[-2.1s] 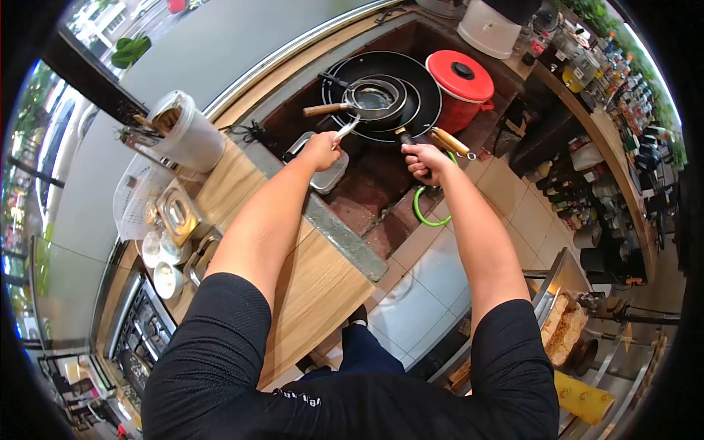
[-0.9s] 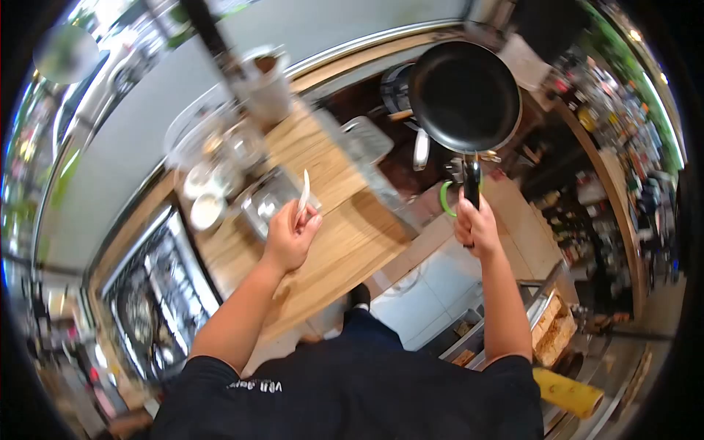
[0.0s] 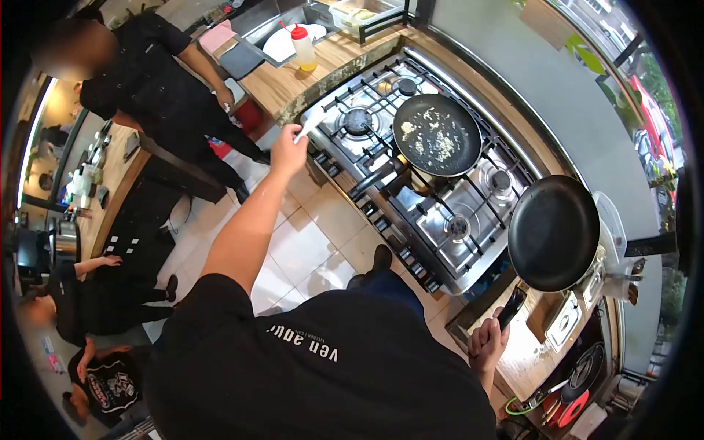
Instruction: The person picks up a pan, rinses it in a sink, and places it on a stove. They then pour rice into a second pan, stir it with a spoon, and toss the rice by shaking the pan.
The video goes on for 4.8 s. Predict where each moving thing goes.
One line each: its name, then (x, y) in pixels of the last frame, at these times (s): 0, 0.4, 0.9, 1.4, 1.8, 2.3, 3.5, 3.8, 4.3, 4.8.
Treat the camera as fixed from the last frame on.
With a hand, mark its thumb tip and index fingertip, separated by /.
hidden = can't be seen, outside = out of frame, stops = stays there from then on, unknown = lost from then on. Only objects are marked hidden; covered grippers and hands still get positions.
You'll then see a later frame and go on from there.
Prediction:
black frying pan with curved handle: (553, 233) (540, 129) (408, 42) (389, 42) (391, 30) hidden (284, 2) (312, 6) outside outside
white plastic rice spoon: (309, 124) (278, 100) (289, 79) stops
left hand: (305, 134)/(298, 126) (276, 105)/(270, 101) (276, 79)/(276, 72) (256, 45)/(254, 42) (304, 4)/(298, 10) outside (298, 19)/(297, 20) (284, 9)/(286, 9) (318, 0)/outside (313, 5)/(311, 10)
right hand: (496, 316)/(495, 311) (508, 205)/(505, 198) (374, 82)/(377, 89) (327, 83)/(334, 89) (315, 51)/(323, 57) (306, 2)/(303, 6) (282, 11)/(283, 12) (309, 13)/(316, 12) outside outside

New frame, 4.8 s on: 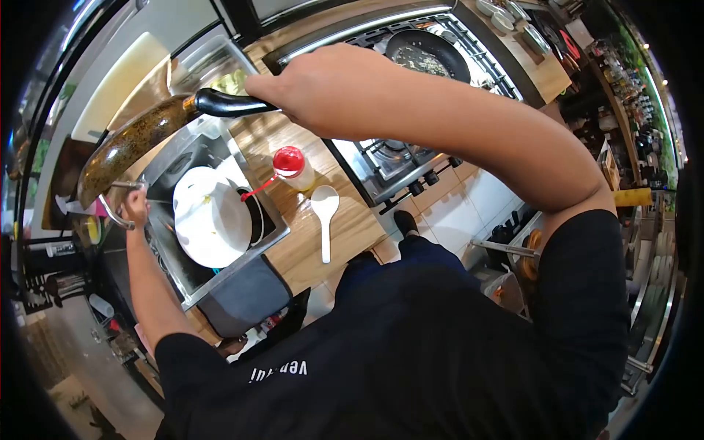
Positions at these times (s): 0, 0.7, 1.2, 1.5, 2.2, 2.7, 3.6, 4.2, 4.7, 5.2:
black frying pan with curved handle: (134, 145) (357, 69) (403, 141) (396, 129) (405, 128) (398, 128) stops
pink cup: hidden (582, 260) (582, 260) (582, 260) (582, 260) (582, 260) (579, 260) (574, 171) (488, 29) (475, 29)
black stove knob: hidden (443, 174) (443, 174) (443, 174) (443, 174) (433, 189) (424, 187) (418, 186) stops
left hand: (142, 184)/(146, 191) (178, 251)/(183, 243) (149, 229)/(146, 218) (175, 244)/(165, 241) (395, 213)/(384, 198) (404, 212)/(393, 192) (460, 229)/(450, 227) (566, 191)/(566, 180) (465, 38)/(458, 41) (451, 44)/(449, 42)
right hand: (296, 98)/(279, 90) (478, 174)/(470, 154) (462, 196)/(463, 198) (442, 188)/(436, 194) (430, 182)/(415, 191) (424, 185)/(423, 183) (578, 262)/(585, 251) (568, 171)/(562, 161) (509, 62)/(496, 60) (518, 99)/(511, 85)

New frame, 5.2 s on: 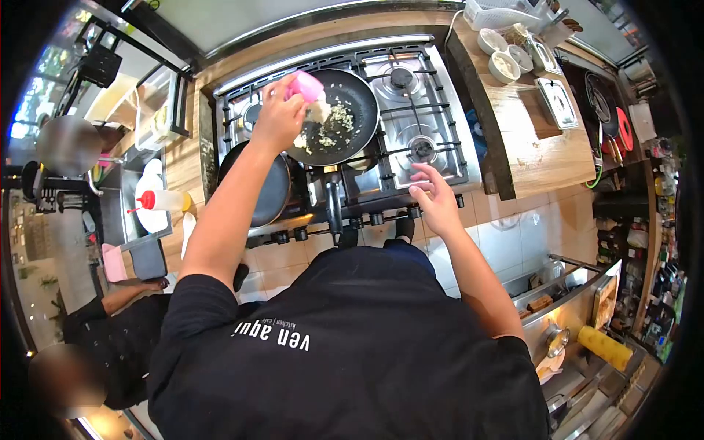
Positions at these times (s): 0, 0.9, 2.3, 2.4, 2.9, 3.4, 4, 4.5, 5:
pink cup: (305, 88) (308, 94) (146, 246) (146, 246) (146, 246) (146, 246) hidden hidden hidden
left hand: (306, 104)/(302, 101) (309, 104)/(302, 105) (175, 258)/(173, 247) (178, 241)/(178, 228) (301, 120)/(302, 120) (308, 114)/(311, 111) (312, 93)/(315, 92) (313, 132)/(323, 129) (317, 117)/(327, 116)
right hand: (412, 187)/(416, 163) (424, 181)/(416, 173) (354, 190)/(346, 201) (356, 189)/(348, 198) (368, 191)/(363, 204) (363, 198)/(361, 203) (344, 211)/(354, 219) (345, 219)/(351, 220) (345, 218)/(348, 218)

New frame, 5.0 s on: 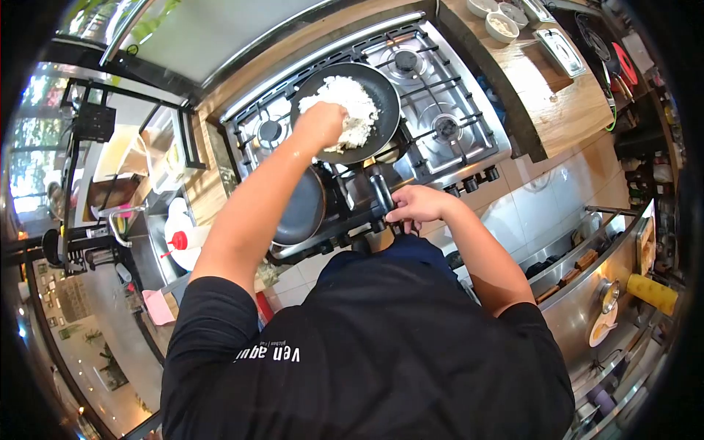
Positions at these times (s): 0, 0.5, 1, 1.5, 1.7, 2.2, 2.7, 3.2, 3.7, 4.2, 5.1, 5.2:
left hand: (334, 119)/(344, 116) (296, 144)/(310, 139) (294, 124)/(297, 116) (302, 119)/(304, 111) (314, 126)/(321, 122) (307, 144)/(311, 142) (318, 124)/(320, 122) (335, 107)/(338, 103) (351, 98)/(351, 91) (316, 158)/(311, 150) (343, 105)/(343, 102) (342, 107)/(341, 107)
right hand: (389, 216)/(391, 215) (367, 209)/(374, 219) (367, 206)/(374, 215) (369, 207)/(375, 219) (375, 209)/(372, 212) (374, 204)/(373, 208) (378, 205)/(378, 209) (394, 213)/(388, 210) (398, 211)/(395, 209) (385, 169)/(390, 182) (386, 201)/(389, 207) (396, 210)/(398, 206)

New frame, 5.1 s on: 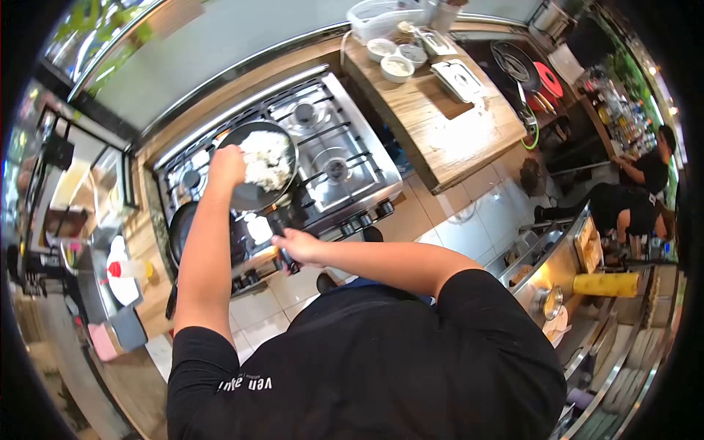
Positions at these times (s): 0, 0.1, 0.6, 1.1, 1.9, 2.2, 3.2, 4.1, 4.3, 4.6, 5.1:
black frying pan with garlic and rice: (255, 165) (255, 165) (253, 167) (253, 167) (253, 167) (253, 167) (253, 167) (253, 167) (252, 165) (245, 151) (256, 161)
white plastic rice spoon: hidden hidden hidden (227, 215) (196, 170) (246, 179) (230, 194) (305, 157) (362, 146) (391, 143) (409, 147)
left hand: (240, 155)/(241, 153) (241, 158)/(242, 158) (238, 164)/(237, 166) (223, 228)/(223, 225) (193, 191)/(193, 181) (241, 195)/(240, 191) (229, 210)/(228, 202) (267, 227)/(251, 223) (282, 224)/(285, 231) (284, 202)/(285, 220) (295, 221)/(297, 238)
right hand: (271, 236)/(277, 242) (279, 243)/(287, 242) (397, 68)/(399, 63) (357, 59)/(356, 58) (241, 137)/(239, 131) (303, 94)/(294, 94) (271, 70)/(269, 72) (301, 176)/(295, 181) (355, 164)/(348, 169) (384, 161)/(375, 165) (400, 164)/(391, 170)

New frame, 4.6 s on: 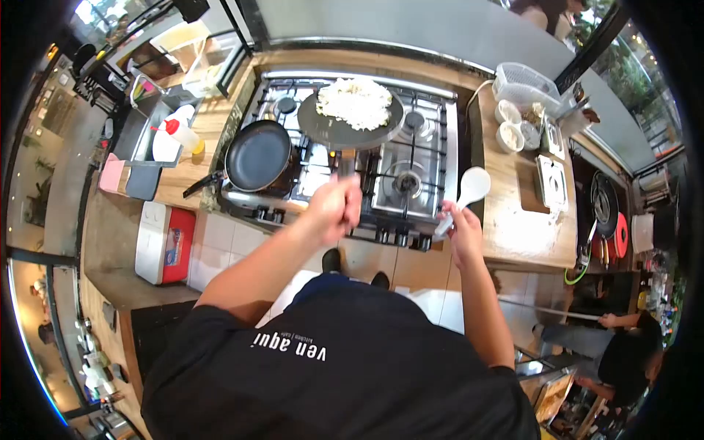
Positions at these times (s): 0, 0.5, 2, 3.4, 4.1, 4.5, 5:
black frying pan with garlic and rice: (351, 114) (355, 129) (342, 130) stops
white plastic rice spoon: (469, 192) (479, 206) (397, 180) (350, 118) (361, 121) (366, 120) (322, 117)
left hand: (357, 175)/(348, 189) (355, 196)/(347, 209) (337, 200)/(333, 200) (345, 128)/(342, 130) (351, 127)/(350, 130) (356, 120)/(355, 121) (327, 128)/(328, 129)
right hand: (453, 203)/(444, 201) (464, 215)/(454, 214) (385, 192)/(375, 194) (467, 204)/(472, 203) (468, 207)/(466, 183) (463, 219)/(463, 197) (443, 251)/(447, 233)

